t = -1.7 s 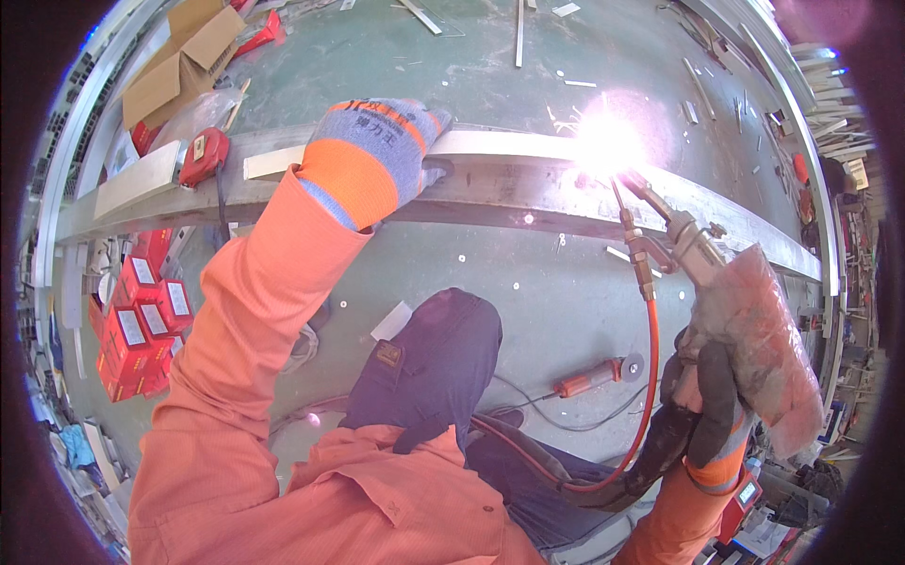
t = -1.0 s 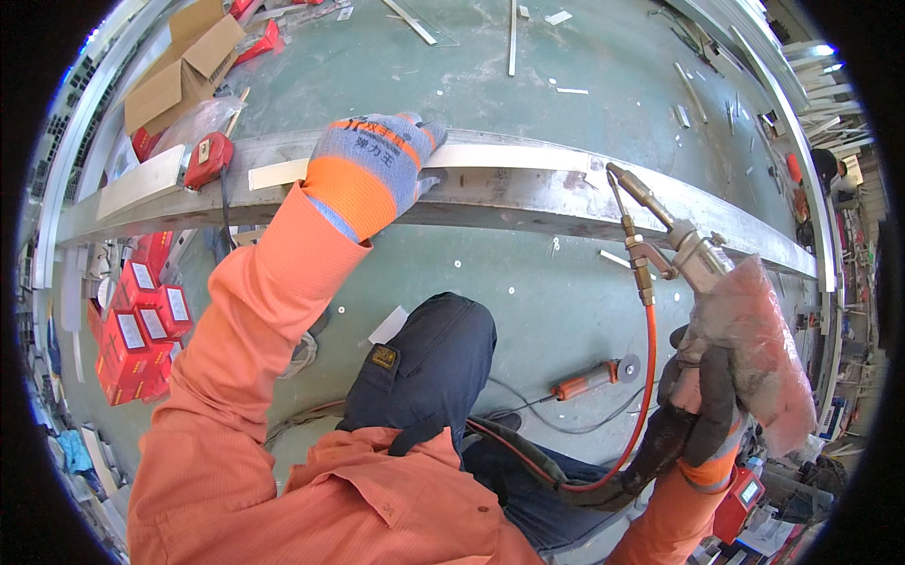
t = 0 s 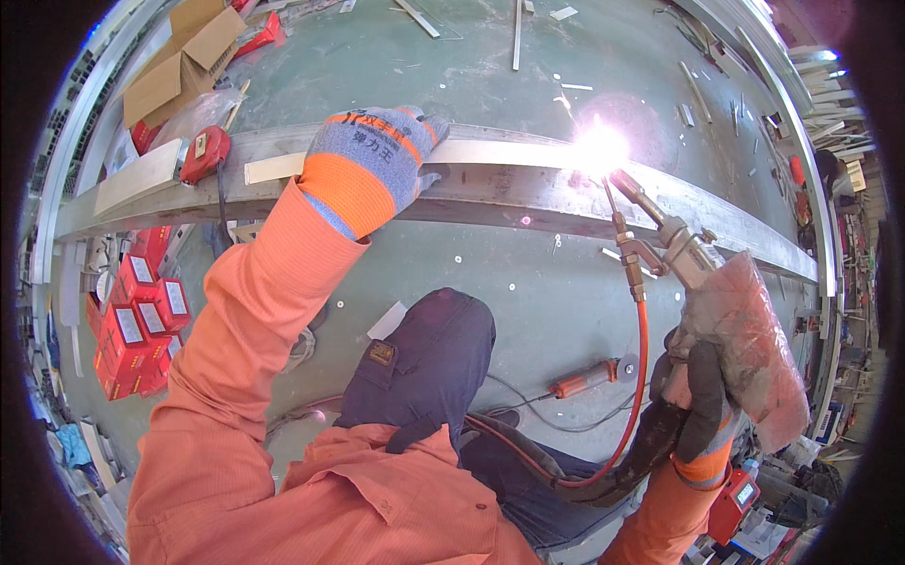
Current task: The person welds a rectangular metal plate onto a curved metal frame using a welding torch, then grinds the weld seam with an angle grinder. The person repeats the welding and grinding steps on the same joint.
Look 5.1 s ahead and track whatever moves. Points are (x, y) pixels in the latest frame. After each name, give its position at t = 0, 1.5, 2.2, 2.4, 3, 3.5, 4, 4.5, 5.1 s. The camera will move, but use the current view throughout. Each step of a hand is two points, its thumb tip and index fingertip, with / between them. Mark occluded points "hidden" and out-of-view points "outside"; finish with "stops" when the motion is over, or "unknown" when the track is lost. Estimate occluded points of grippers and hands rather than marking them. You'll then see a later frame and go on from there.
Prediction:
welding torch with plastic-wrapped body: (710, 290) (696, 275) (694, 273) (693, 272) (691, 287) (693, 301) (694, 313) (725, 343) (714, 151)
shiny rectangular metal tube: (421, 161) (434, 175) (433, 175) (430, 174) (430, 174) (431, 174) (432, 173) (433, 173) (427, 160)
left hand: (426, 167)/(426, 135) (438, 205)/(448, 128) (434, 198)/(452, 127) (437, 199)/(453, 127) (437, 199)/(452, 127) (438, 203)/(451, 126) (439, 200)/(452, 125) (439, 205)/(451, 126) (477, 213)/(460, 108)
right hand: (699, 352)/(693, 319) (701, 328)/(693, 303) (697, 323)/(690, 298) (692, 325)/(687, 296) (686, 347)/(690, 310) (682, 358)/(694, 318) (678, 369)/(683, 332) (724, 374)/(718, 342) (708, 166)/(695, 172)

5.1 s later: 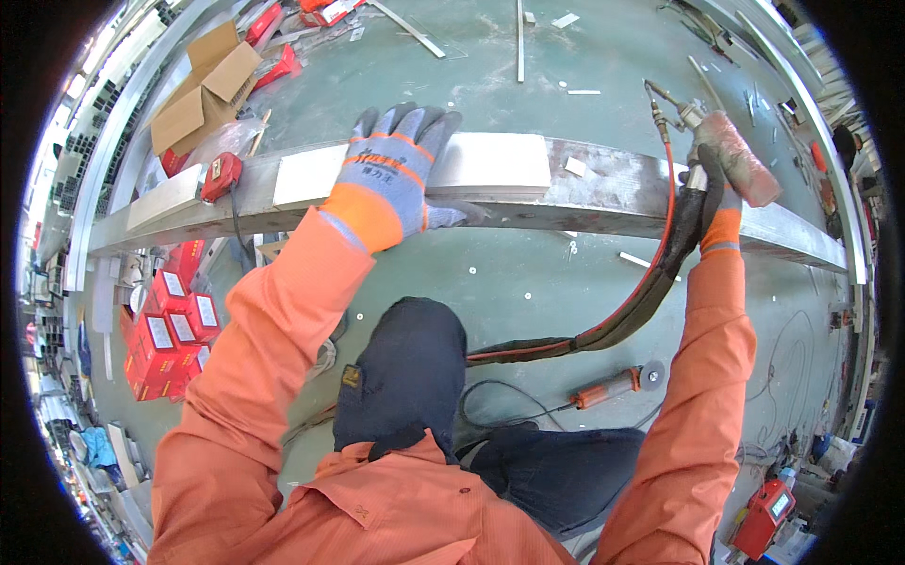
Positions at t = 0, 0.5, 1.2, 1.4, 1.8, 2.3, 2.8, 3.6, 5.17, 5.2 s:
small metal end plate: (577, 167) (577, 167) (591, 164) (587, 175) (576, 202) (552, 190) (560, 190) (558, 208) stops
left hand: (461, 215)/(437, 119) (469, 218)/(443, 127) (472, 215)/(444, 126) (477, 210)/(450, 119) (454, 204)/(452, 117) (460, 205)/(453, 119) (478, 196)/(468, 125) (542, 242)/(522, 191) (538, 227)/(521, 185) (538, 227)/(520, 185)
right hand: (706, 148)/(695, 158) (687, 189)/(710, 174) (590, 181)/(592, 158) (593, 183)/(595, 169) (573, 204)/(580, 195) (540, 196)/(552, 183) (557, 206)/(563, 191) (562, 229)/(557, 210) (564, 208)/(557, 206) (564, 208)/(558, 206)

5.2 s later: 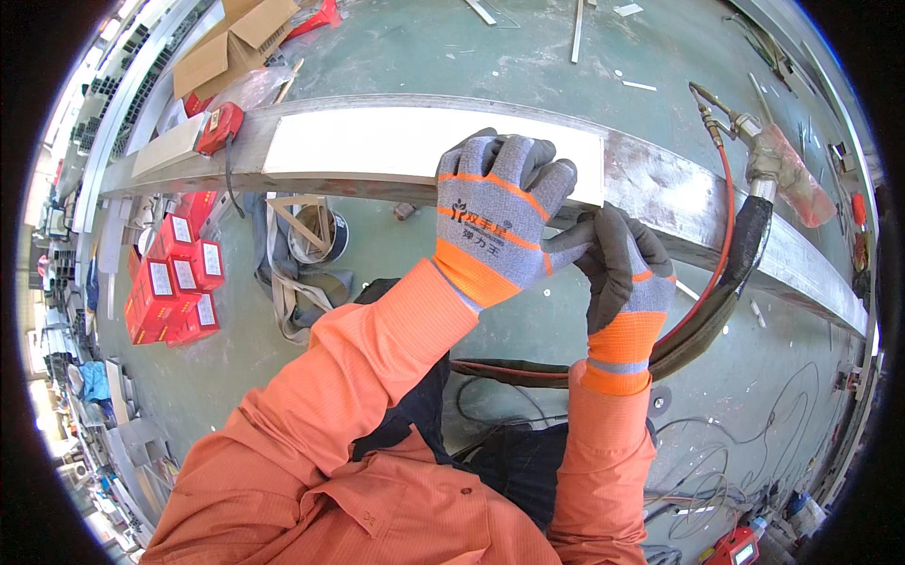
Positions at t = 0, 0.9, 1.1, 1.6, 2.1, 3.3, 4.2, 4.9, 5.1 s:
welding torch with plastic-wrapped body: (764, 147) (764, 147) (764, 147) (764, 147) (764, 147) (777, 335) (755, 332) (755, 339) (832, 381)
left hand: (573, 231)/(559, 176) (575, 232)/(557, 174) (583, 233)/(562, 175) (588, 233)/(567, 174) (592, 233)/(567, 176) (587, 231)/(567, 181) (592, 230)/(576, 162) (592, 220)/(575, 157) (602, 246)/(584, 141)
right hand: (609, 215)/(600, 209) (640, 229)/(619, 214) (758, 273)/(772, 245) (614, 246)/(610, 213) (620, 253)/(612, 214) (805, 419)/(758, 385) (787, 414)/(753, 382) (785, 408)/(769, 370) (860, 378)/(828, 373)

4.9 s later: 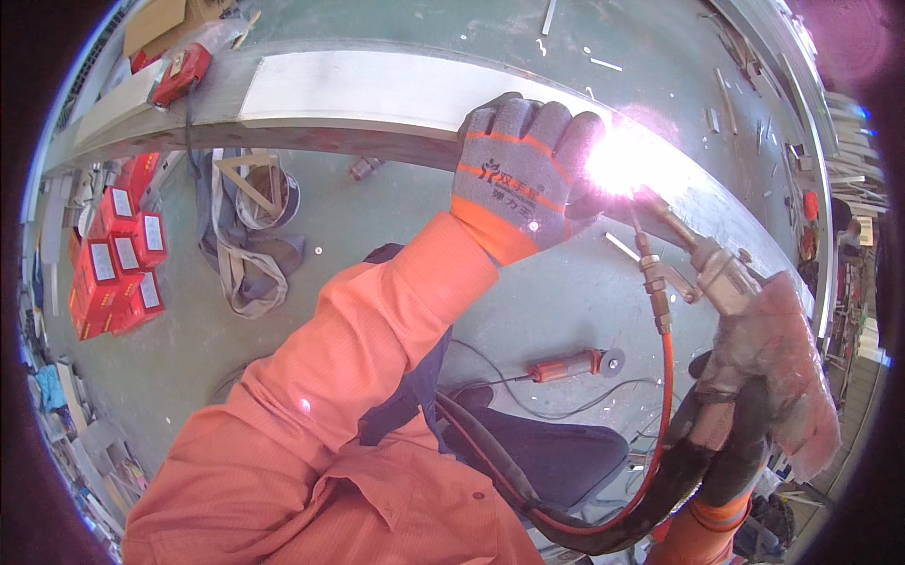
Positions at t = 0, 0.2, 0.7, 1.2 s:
welding torch with plastic-wrapped body: (747, 311) (798, 347) (823, 377) (755, 277)
shiny rectangular metal tube: (430, 96) (436, 97) (469, 109) (435, 107)
left hand: (594, 192)/(592, 131) (603, 218)/(603, 118) (417, 105)/(445, 55) (472, 161)/(483, 67)
right hand: (766, 369)/(744, 337) (823, 351)/(790, 345) (843, 450)/(829, 343) (777, 337)/(720, 318)

